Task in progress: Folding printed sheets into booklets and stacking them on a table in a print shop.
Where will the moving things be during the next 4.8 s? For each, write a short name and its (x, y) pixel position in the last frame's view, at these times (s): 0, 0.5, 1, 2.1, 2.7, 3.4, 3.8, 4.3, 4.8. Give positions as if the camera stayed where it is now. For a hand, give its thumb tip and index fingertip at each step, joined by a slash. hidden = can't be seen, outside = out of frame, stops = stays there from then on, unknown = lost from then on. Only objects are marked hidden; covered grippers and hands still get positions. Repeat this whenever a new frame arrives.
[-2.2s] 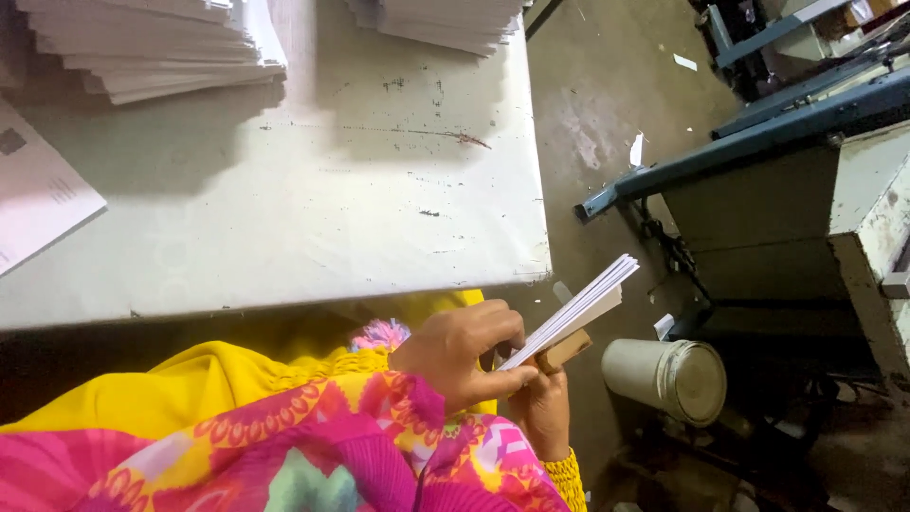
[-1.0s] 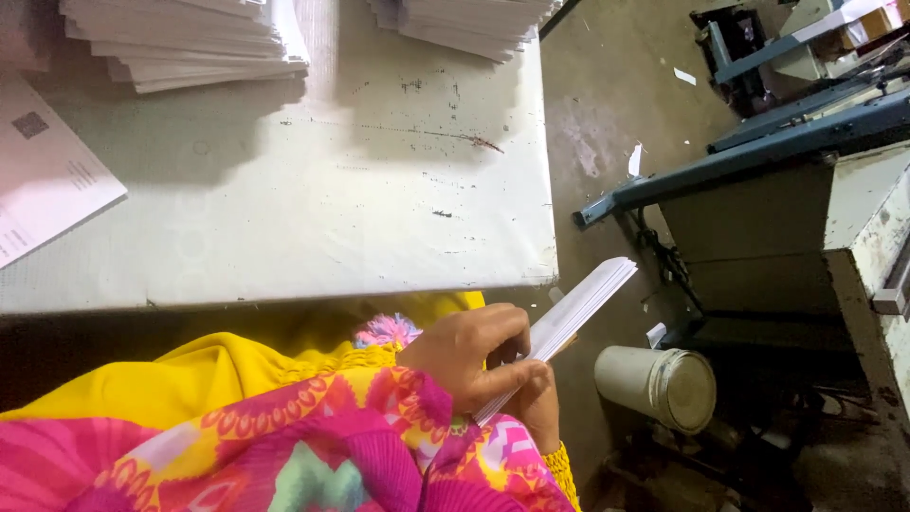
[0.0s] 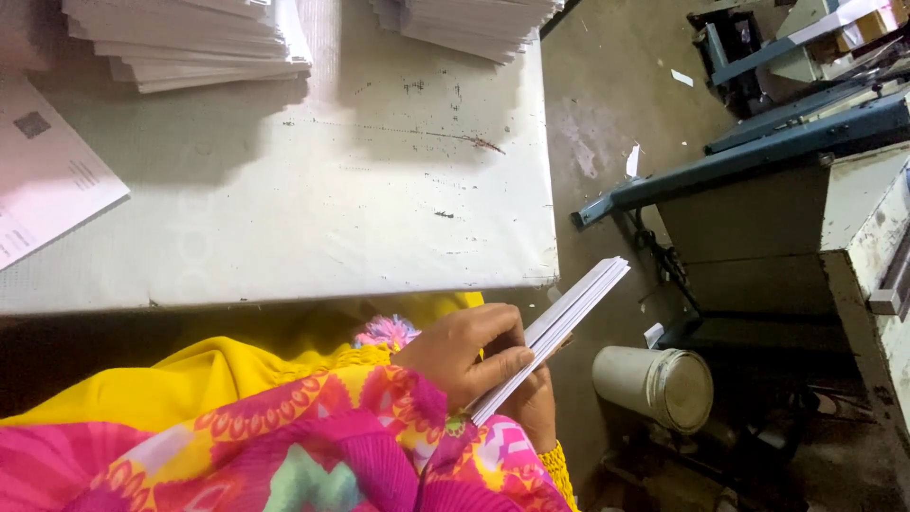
bundle of folded white booklets: (557, 330) (558, 329) (556, 319) (546, 315) (484, 254) outside outside outside outside
flat folding stick: hidden hidden (554, 347) (568, 354) (534, 256) outside outside outside outside
left hand: (535, 355)/(520, 357) (531, 358)/(518, 355) (519, 345)/(505, 348) (506, 333)/(491, 328) (373, 274)/(396, 262) (65, 47)/outside (125, 196)/(24, 123) (155, 199)/(74, 125) outside
right hand: (497, 400)/(484, 386) (505, 386)/(485, 366) (516, 349)/(502, 334) (527, 347)/(527, 324) (485, 260)/(508, 238) (336, 35)/(379, 68) outside outside outside

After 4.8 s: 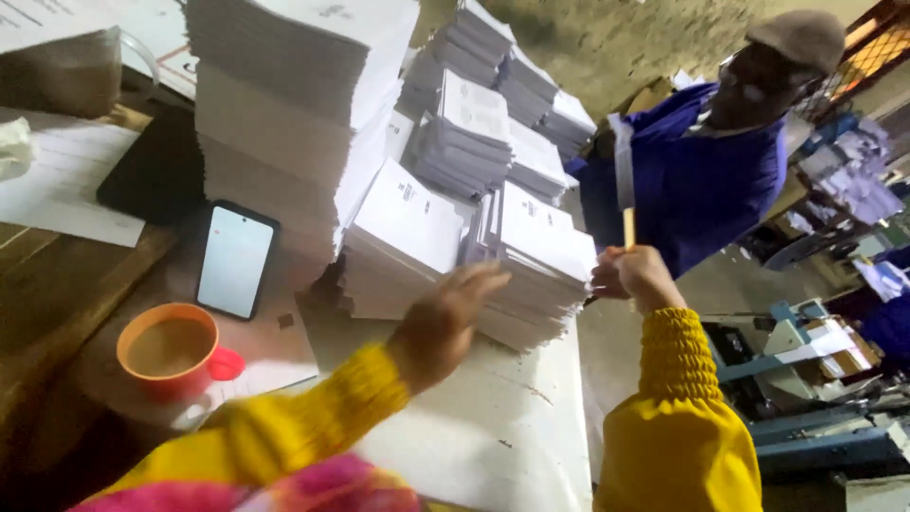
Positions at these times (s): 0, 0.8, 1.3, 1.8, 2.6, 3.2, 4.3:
flat folding stick: (628, 229) (606, 362) hidden hidden (615, 287) (541, 389) (544, 418)
bundle of printed sheets: (547, 235) (564, 300) (502, 457) (475, 438) (440, 372) (443, 375) (464, 375)
left hand: (468, 304)/(508, 277) (493, 326)/(478, 285) (474, 429)/(456, 411) (425, 417)/(409, 409) (424, 396)/(423, 370) (427, 396)/(427, 374) (447, 403)/(438, 369)
right hand: (607, 255)/(597, 264) (564, 349)/(566, 333) (495, 446)/(498, 433) (493, 458)/(505, 434) (606, 327)/(616, 290) (537, 417)/(533, 416) (547, 452)/(534, 443)

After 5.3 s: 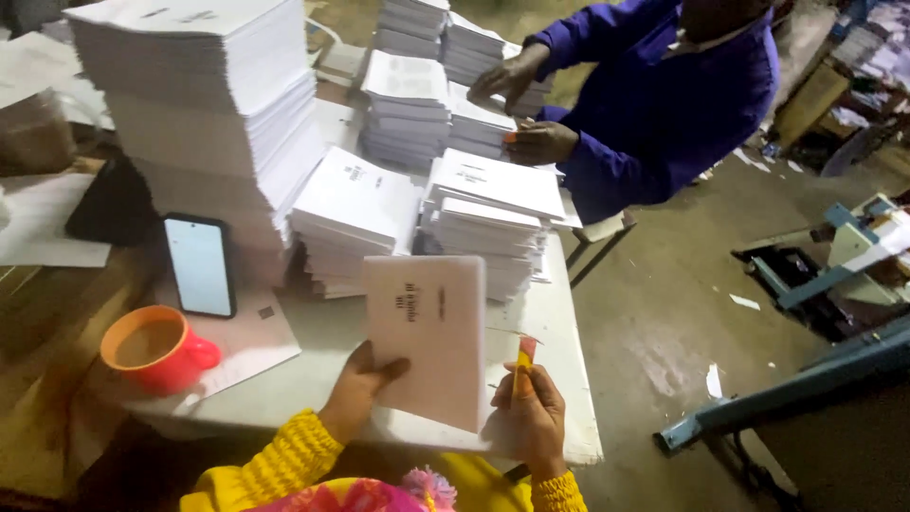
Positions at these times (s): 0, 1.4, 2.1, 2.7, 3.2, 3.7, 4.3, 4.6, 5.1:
flat folding stick: (525, 363) (536, 374) (541, 376) (557, 371) (558, 384) (573, 391) (462, 381) (440, 407) (451, 354)
bundle of printed sheets: (425, 338) (470, 359) (471, 362) (338, 375) (326, 371) stops
folded booklet with title page: hidden hidden hidden (486, 377) (493, 379) (498, 380) (473, 368) (465, 370) (458, 353)
left hand: (408, 360)/(410, 341) (413, 359)/(434, 357) (413, 364)/(433, 358) (288, 385)/(301, 349) (469, 447)/(471, 425) (457, 404)/(456, 399) (396, 396)/(409, 378) (392, 397)/(404, 380) (386, 398)/(402, 384)
right hand: (522, 375)/(507, 369) (499, 388)/(498, 378) (503, 392)/(504, 384) (514, 393)/(524, 381) (517, 397)/(529, 386) (528, 397)/(530, 390) (469, 396)/(473, 370) (464, 413)/(450, 402) (459, 359)/(462, 360)

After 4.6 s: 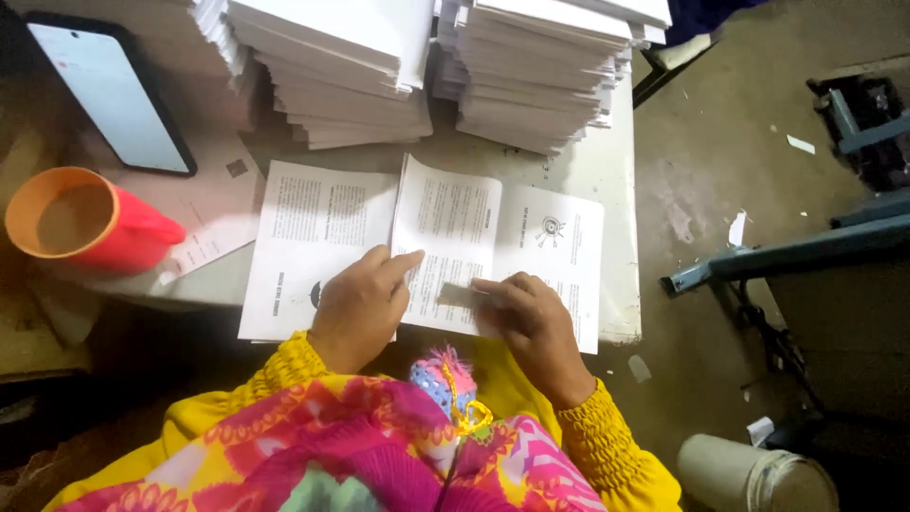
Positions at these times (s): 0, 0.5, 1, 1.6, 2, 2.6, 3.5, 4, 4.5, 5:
flat folding stick: (464, 296) (477, 229) (486, 197) (591, 251) (610, 251) (637, 252) (627, 266) (625, 285) stops
folded booklet with title page: (496, 253) (486, 229) (483, 236) (502, 233) (546, 237) (573, 250) (568, 246) (569, 252) (570, 247) (571, 245)
left hand: (405, 282)/(420, 261) (399, 282)/(418, 265) (397, 286)/(414, 270) (418, 285)/(443, 256) (559, 364)/(566, 269) (545, 324)/(575, 301) (517, 313)/(539, 299) (504, 330)/(530, 312) (532, 322)/(549, 296) (524, 305)/(540, 266)
right hand: (493, 303)/(477, 290) (487, 236)/(491, 237) (494, 219)/(501, 215) (591, 272)/(596, 274) (597, 245)/(546, 244) (572, 268)/(610, 259) (572, 295)/(599, 289) (587, 322)/(606, 299) (577, 322)/(600, 296) (579, 317)/(597, 297)

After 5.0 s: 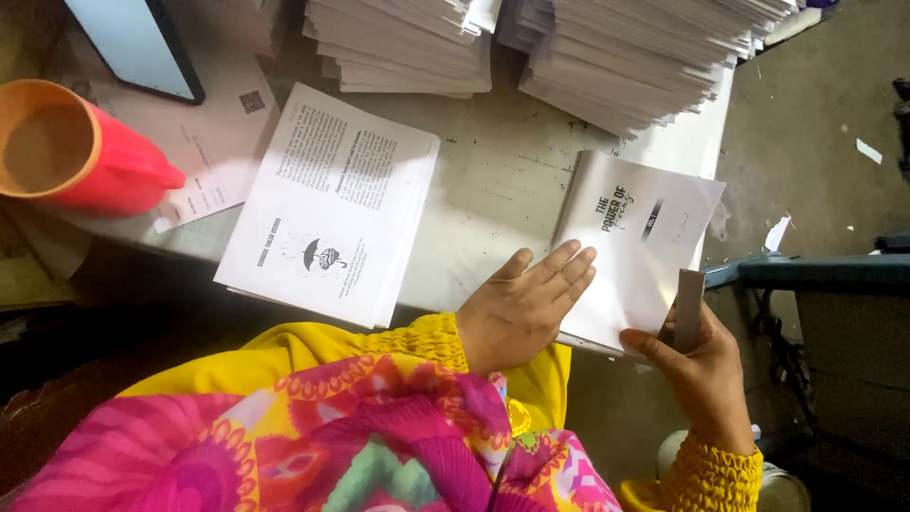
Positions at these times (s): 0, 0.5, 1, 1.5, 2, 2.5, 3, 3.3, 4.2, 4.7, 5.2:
flat folding stick: (688, 307) (689, 309) (690, 312) (690, 309) (691, 319) (688, 317) (685, 299) (585, 328) (538, 279) (575, 187) (561, 258)
folded booklet with title page: (633, 253) (632, 253) (627, 256) (631, 254) (631, 254) (631, 255) (628, 254) (623, 241) (615, 240) (616, 251) (613, 258)
left hand: (565, 314)/(592, 272) (567, 318)/(591, 268) (562, 316)/(592, 269) (566, 313)/(595, 274) (561, 314)/(594, 277) (558, 318)/(599, 288) (556, 314)/(595, 296) (560, 332)/(571, 330) (555, 340)/(556, 332) (552, 340)/(558, 333) (536, 232)/(577, 214)
right hand: (625, 336)/(649, 316) (626, 337)/(648, 308) (630, 337)/(660, 322) (625, 343)/(662, 299) (623, 350)/(654, 308) (628, 346)/(652, 312) (632, 340)/(686, 287) (611, 325)/(569, 285) (572, 261)/(542, 231) (594, 204)/(563, 184) (586, 265)/(546, 241)

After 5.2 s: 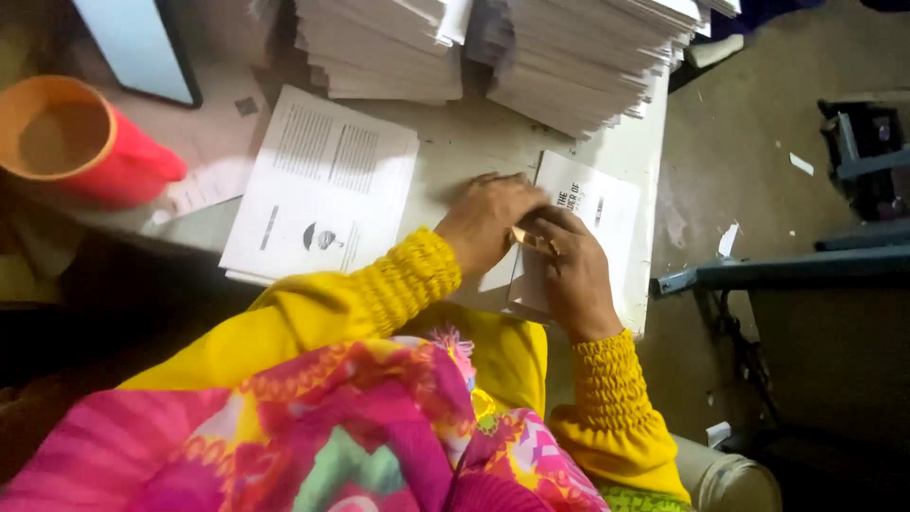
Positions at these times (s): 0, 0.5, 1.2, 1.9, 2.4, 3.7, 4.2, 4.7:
flat folding stick: (532, 239) (534, 257) (536, 281) (555, 133) (533, 268) (397, 244) (554, 273) (669, 336)
bundle of printed sheets: (324, 189) (324, 189) (324, 189) (324, 189) (324, 189) (326, 202) (288, 173) (288, 173)
folded booklet with title page: (576, 235) (579, 244) (580, 231) (570, 226) (587, 243) (578, 250) (578, 250) (600, 280)
folded sheet with umbrella picture: hidden hidden hidden hidden hidden hidden (363, 211) (435, 233)
left hand: (509, 219)/(543, 203) (534, 277)/(545, 207) (530, 310)/(520, 287) (522, 313)/(521, 300) (511, 239)/(548, 208) (291, 240)/(251, 191) (314, 263)/(286, 232) (385, 275)/(369, 243)
right hand: (554, 243)/(518, 224) (519, 334)/(499, 317) (545, 277)/(542, 272) (572, 144)/(583, 156) (556, 264)/(541, 261) (380, 281)/(387, 245) (532, 295)/(542, 280) (617, 339)/(659, 334)

